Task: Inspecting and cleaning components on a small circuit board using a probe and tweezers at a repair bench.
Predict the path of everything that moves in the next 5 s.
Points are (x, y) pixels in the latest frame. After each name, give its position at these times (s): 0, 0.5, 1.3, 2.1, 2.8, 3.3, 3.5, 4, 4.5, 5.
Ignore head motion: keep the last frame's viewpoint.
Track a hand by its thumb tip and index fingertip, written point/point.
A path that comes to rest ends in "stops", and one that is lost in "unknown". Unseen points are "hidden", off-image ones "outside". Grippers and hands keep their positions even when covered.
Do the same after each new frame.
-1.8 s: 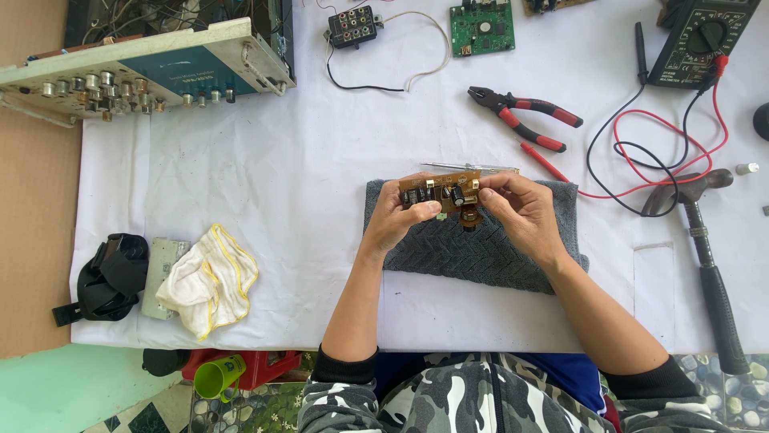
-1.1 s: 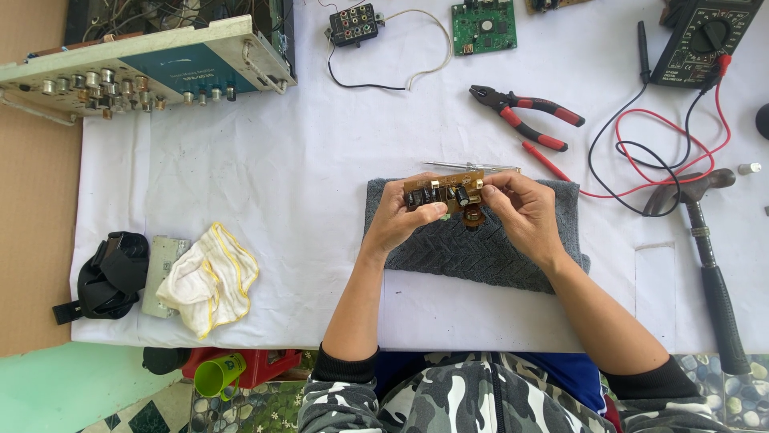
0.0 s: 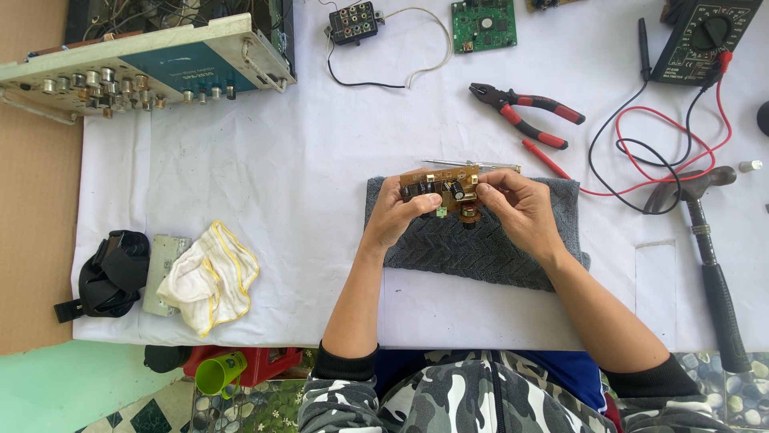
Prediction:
small brown circuit board with green jack: (440, 191) (439, 190) (437, 189) (422, 179) (408, 164) (409, 163) (410, 163) (414, 165) (416, 165) (420, 167)
clear-handled tester screwdriver: (473, 164) (473, 164) (473, 164) (473, 164) (491, 141) (486, 157) stops
left hand: (445, 201)/(452, 188) (445, 198)/(452, 183) (443, 191)/(450, 181) (423, 177)/(428, 172) (413, 169)/(416, 163) (417, 171)/(418, 163) (419, 173)/(420, 164) (435, 177)/(424, 147) (432, 176)/(421, 144) (438, 179)/(431, 148)
right hand: (479, 188)/(471, 181) (483, 186)/(472, 181) (479, 188)/(470, 182) (511, 157)/(506, 150) (519, 158)/(520, 149) (512, 173)/(506, 160) (514, 172)/(506, 160) (510, 171)/(504, 158) (511, 165)/(501, 165) (492, 172)/(497, 168)

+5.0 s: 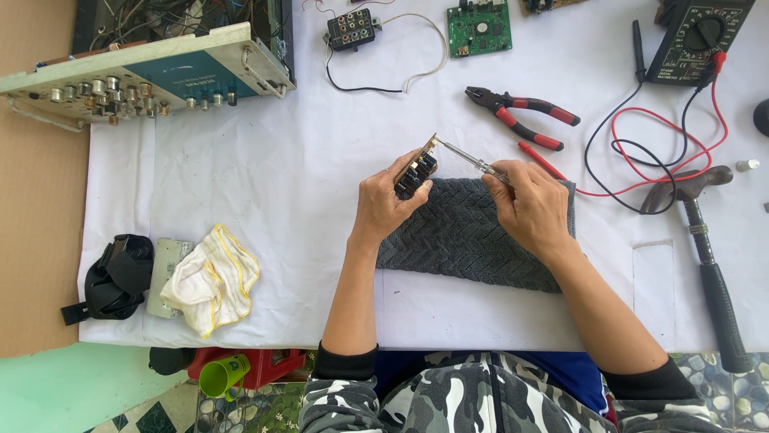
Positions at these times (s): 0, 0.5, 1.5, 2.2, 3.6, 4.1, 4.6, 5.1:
small brown circuit board with green jack: (416, 170) (422, 172) (416, 167) (403, 165) (423, 177) (416, 180) (397, 144) (452, 123)
clear-handled tester screwdriver: (477, 162) (474, 163) (471, 174) (474, 171) (488, 165) (488, 165) (495, 154) (525, 151)
left hand: (434, 181)/(426, 151) (440, 183)/(434, 151) (429, 177)/(422, 158) (399, 175)/(400, 169) (423, 177)/(427, 172) (402, 171)/(411, 158) (382, 149)/(389, 133) (437, 123)/(436, 116)
right hand: (487, 174)/(492, 170) (486, 172)/(487, 180) (472, 187)/(480, 186) (477, 179)/(486, 170) (479, 185)/(481, 189) (500, 182)/(496, 186) (491, 162)/(492, 167) (514, 160)/(516, 169)

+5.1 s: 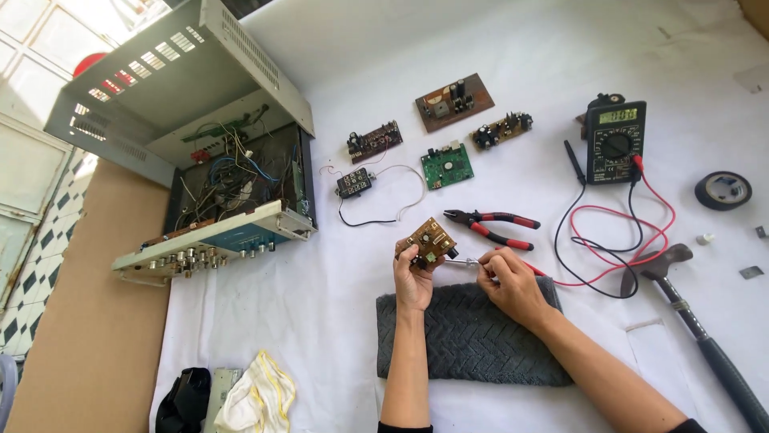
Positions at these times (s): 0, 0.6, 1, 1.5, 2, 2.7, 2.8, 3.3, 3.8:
small brown circuit board with green jack: (428, 243) (427, 250) (429, 250) (431, 247) (422, 242) (414, 244) stops
left hand: (416, 245)/(415, 239) (418, 246)/(417, 239) (416, 246)/(420, 237) (412, 248)/(419, 238) (402, 250)/(407, 236) (394, 252)/(401, 241) stops
right hand: (482, 265)/(484, 273) (483, 259)/(480, 252) (481, 258)/(476, 252) (485, 256)/(480, 245) (489, 253)/(484, 250) (488, 252)/(480, 248) (486, 253)/(478, 250) (482, 260)/(473, 261) (490, 252)/(484, 248)

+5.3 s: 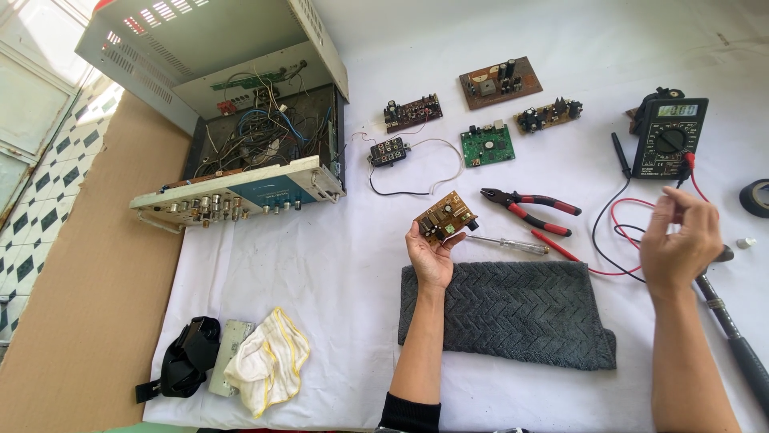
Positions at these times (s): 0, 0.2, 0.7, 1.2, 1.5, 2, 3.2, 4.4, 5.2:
small brown circuit board with green jack: (445, 218) (444, 220) (441, 219) (436, 218) (431, 216) stops
left hand: (415, 225)/(432, 216) (414, 225)/(433, 214) (410, 227)/(431, 215) (406, 225)/(426, 213) (400, 225)/(419, 214) (398, 224)/(417, 214) (394, 230)/(416, 217) (401, 224)/(415, 215) (420, 223)/(414, 212)
right hand: (670, 196)/(667, 193) (708, 200)/(704, 193) (726, 219)/(714, 207) (729, 226)/(723, 216) (735, 231)/(730, 214) (699, 208)/(691, 200) outside (578, 248)/(573, 232) (517, 238)/(519, 228)

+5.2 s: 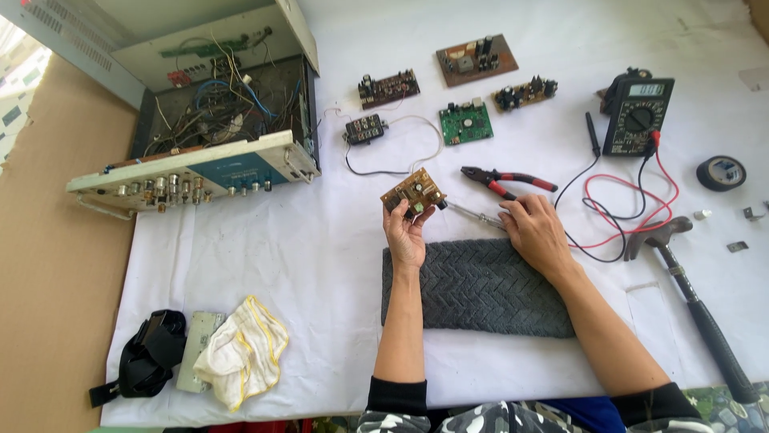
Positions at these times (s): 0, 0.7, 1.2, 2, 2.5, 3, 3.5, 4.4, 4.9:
small brown circuit board with green jack: (412, 194) (412, 198) (398, 194) (426, 207) (427, 204) (421, 193) (498, 237) (485, 241) (447, 219)
clear-handled tester screwdriver: (478, 216) (486, 207) (504, 185) (512, 186) (511, 188) (507, 187) (537, 247) (539, 241) (571, 259)
left hand: (404, 201)/(397, 189) (415, 208)/(400, 194) (415, 205)/(389, 181) (449, 219)/(425, 189) (448, 211)/(426, 187) (436, 205)/(413, 181) (507, 243)/(497, 221) (500, 242)/(486, 229) (448, 221)/(441, 215)
right hand: (501, 214)/(502, 204) (491, 221)/(498, 206) (514, 199)/(517, 185) (529, 203)/(524, 188) (520, 205)/(520, 188) (520, 208)/(518, 192) (549, 262)/(541, 259) (553, 245)/(548, 246) (578, 279)/(584, 259)

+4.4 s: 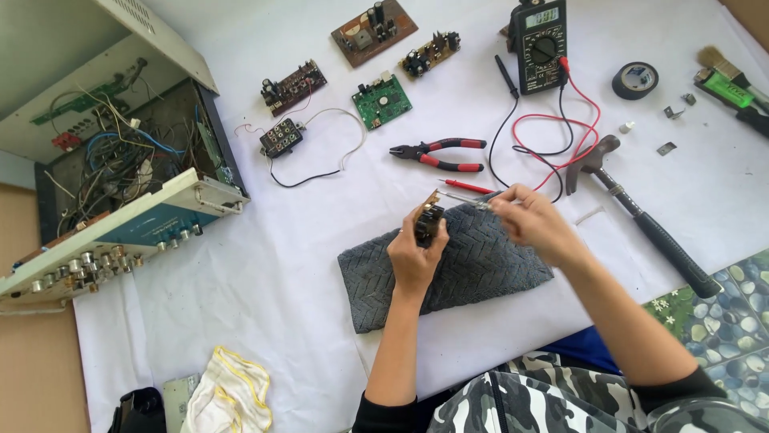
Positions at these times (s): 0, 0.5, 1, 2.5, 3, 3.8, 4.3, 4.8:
small brown circuit board with green jack: (428, 221) (387, 209) (376, 212) (378, 211) (385, 215) (378, 208) stops
clear-handled tester screwdriver: (478, 204) (514, 212) (666, 166) (666, 174) stops
left hand: (442, 217)/(426, 209) (388, 211)/(380, 206) (369, 218)/(359, 207) (352, 218)/(361, 205) (353, 216)/(368, 205) (340, 215)/(361, 200) stops
right hand: (495, 204)/(491, 206) (527, 229)/(528, 207) (678, 180)/(684, 175) (446, 263)/(445, 248) (449, 260)/(447, 249) stops

